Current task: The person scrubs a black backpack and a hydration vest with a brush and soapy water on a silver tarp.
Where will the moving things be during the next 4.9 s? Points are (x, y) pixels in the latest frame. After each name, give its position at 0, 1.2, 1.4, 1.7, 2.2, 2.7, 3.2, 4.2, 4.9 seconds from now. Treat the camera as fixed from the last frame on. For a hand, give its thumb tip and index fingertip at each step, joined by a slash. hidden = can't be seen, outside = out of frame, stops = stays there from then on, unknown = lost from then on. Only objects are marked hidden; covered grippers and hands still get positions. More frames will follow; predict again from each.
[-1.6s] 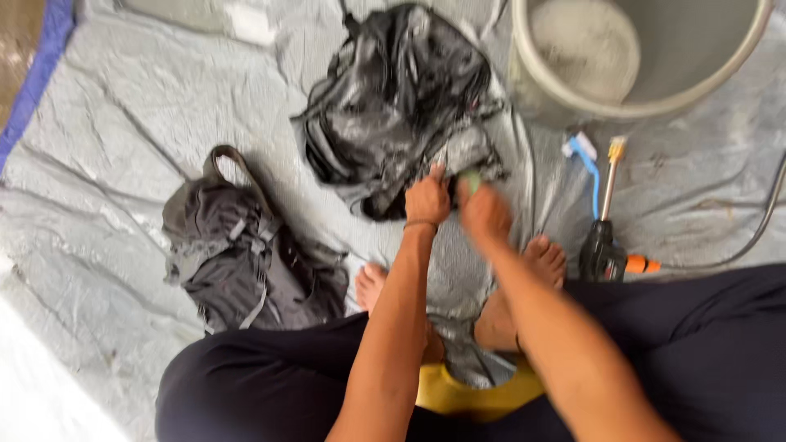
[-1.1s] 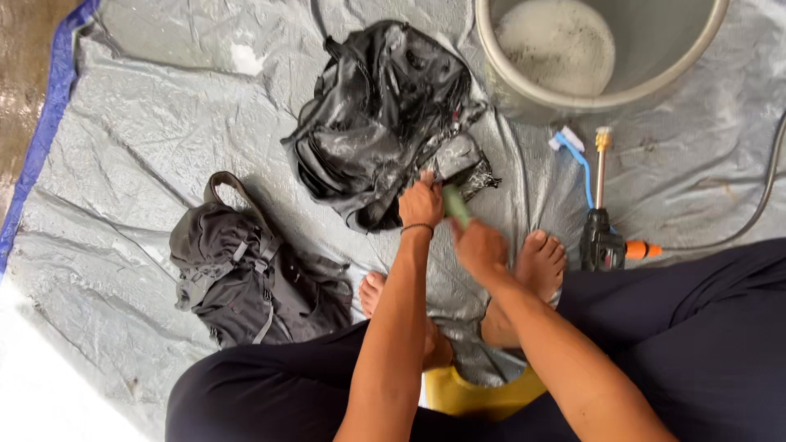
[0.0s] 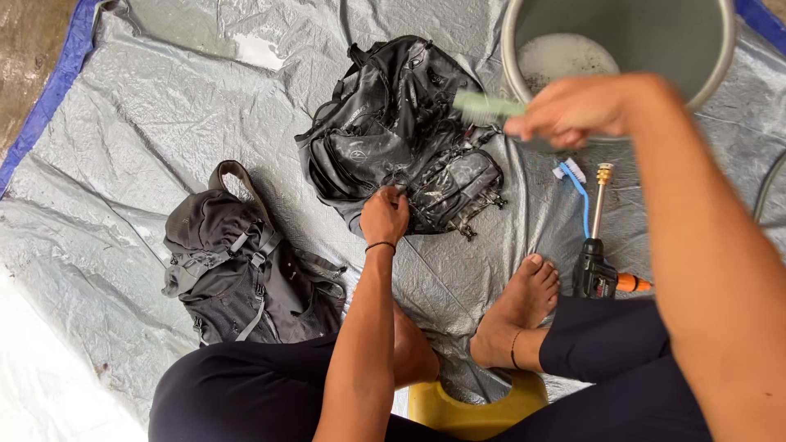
black hydration vest pack: (399, 135) (402, 130) (369, 97) (263, 57) (380, 126) (425, 152) (424, 153) stops
green scrub brush: (491, 107) (562, 108) (559, 110) (557, 106) (562, 104) (558, 108) (564, 108) hidden (550, 129)
left hand: (402, 197)/(398, 195) (345, 124)/(345, 117) (330, 83)/(325, 68) outside unknown
right hand: (514, 132)/(532, 148) (576, 126)/(587, 141) (574, 126)/(585, 141) (575, 121)/(584, 143) (579, 119)/(588, 141) (574, 119)/(586, 136) (581, 120)/(591, 136) (561, 114)/(555, 112) (548, 123)/(534, 132)

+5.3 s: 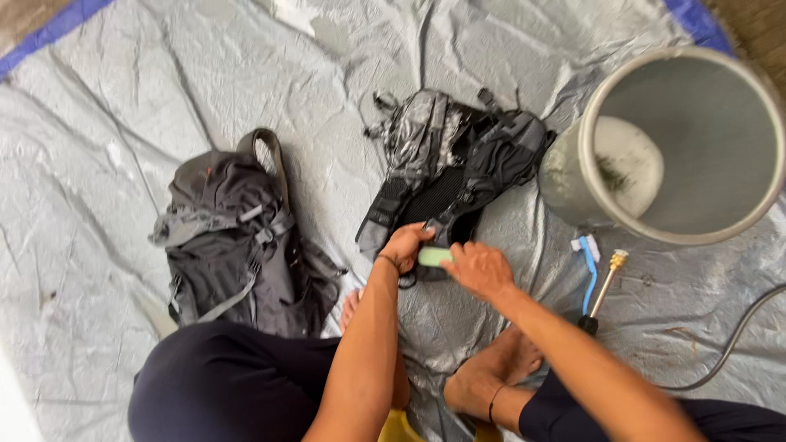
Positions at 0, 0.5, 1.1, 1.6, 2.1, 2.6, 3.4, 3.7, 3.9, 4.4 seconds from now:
green scrub brush: (438, 257) (467, 244) (425, 273) (443, 242) (449, 232) (427, 246) (438, 210) (454, 197) (446, 255) (441, 270)
left hand: (437, 228)/(437, 224) (440, 219)/(431, 218) (432, 218)/(439, 224) (442, 216)/(438, 215) (423, 258)/(387, 220) (419, 249)/(383, 213) (420, 249)/(384, 212) (423, 249)/(387, 213) (421, 250)/(390, 211) (429, 233)/(452, 203)
right hand: (446, 256)/(466, 253) (463, 250)/(478, 262) (423, 289)/(441, 267) (433, 270)/(447, 244) (446, 261)/(451, 231) (436, 274)/(434, 238) (437, 242)/(443, 207) (454, 233)/(456, 198) (441, 275)/(449, 240) (434, 288)/(455, 259)

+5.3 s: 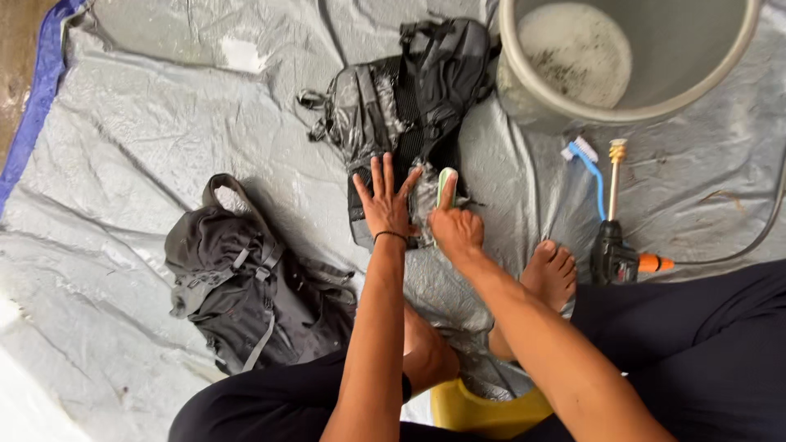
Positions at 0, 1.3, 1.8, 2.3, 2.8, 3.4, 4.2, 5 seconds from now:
green scrub brush: (447, 192) (414, 215) (429, 245) (445, 216) (447, 224) (436, 226) (419, 279) (448, 223)
left hand: (413, 237)/(413, 173) (380, 214)/(355, 189) (399, 220)/(359, 191) (416, 229)/(356, 190) (420, 228)/(357, 191) (421, 227)/(361, 191) (416, 221)/(362, 190) (423, 236)/(420, 206)
right hand: (431, 225)/(444, 188) (423, 240)/(410, 202) (440, 265)/(422, 228) (433, 236)/(446, 203) (429, 240)/(452, 209) (426, 248)/(448, 217) (416, 291)/(420, 288) (444, 233)/(465, 202)

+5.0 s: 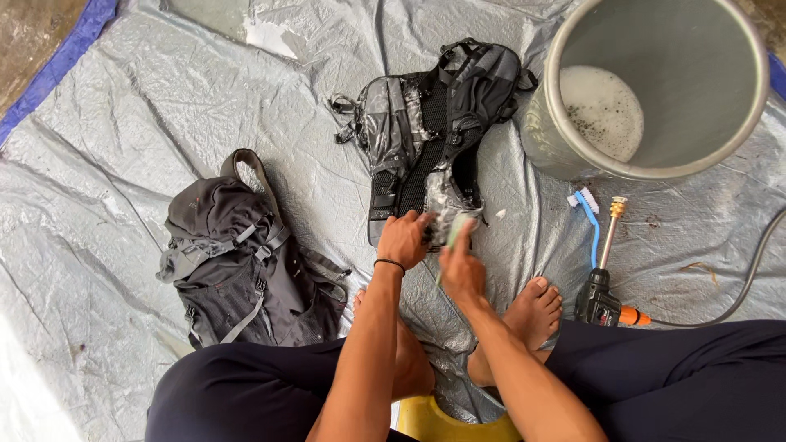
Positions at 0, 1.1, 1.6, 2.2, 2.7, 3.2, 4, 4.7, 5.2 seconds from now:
green scrub brush: (456, 236) (446, 221) (460, 203) (448, 232) (458, 257) (606, 78) (607, 97) (463, 191) (445, 219)
left hand: (427, 244)/(431, 216) (434, 207)/(433, 212) (431, 211)/(436, 212) (434, 214)/(438, 213) (416, 188)/(408, 189) (467, 207)/(427, 206) (469, 217)/(442, 228) (446, 233)/(445, 226) (441, 236)/(441, 229)
right hand: (450, 245)/(476, 220) (440, 244)/(456, 206) (448, 217)/(468, 191) (432, 254)/(453, 235) (448, 251)/(461, 236) (614, 82)/(623, 119) (602, 102)/(590, 105) (459, 210)/(481, 207) (455, 221)/(471, 212)

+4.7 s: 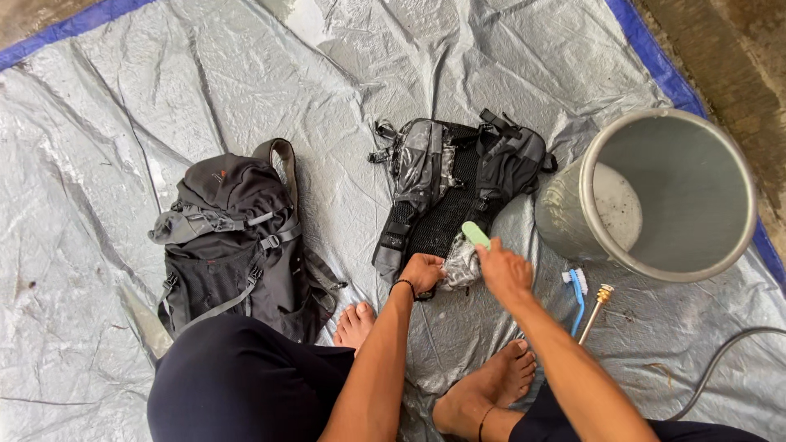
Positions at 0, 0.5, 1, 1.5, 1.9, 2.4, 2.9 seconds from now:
green scrub brush: (478, 237) (456, 258) (473, 234) (473, 232) (463, 241) (481, 251) (467, 273)
right hand: (470, 253)/(489, 256) (465, 262)/(481, 258) (475, 248)/(495, 252) (474, 231)/(494, 229) (471, 241)/(494, 250) (481, 255)/(501, 271) (459, 288)/(473, 299)

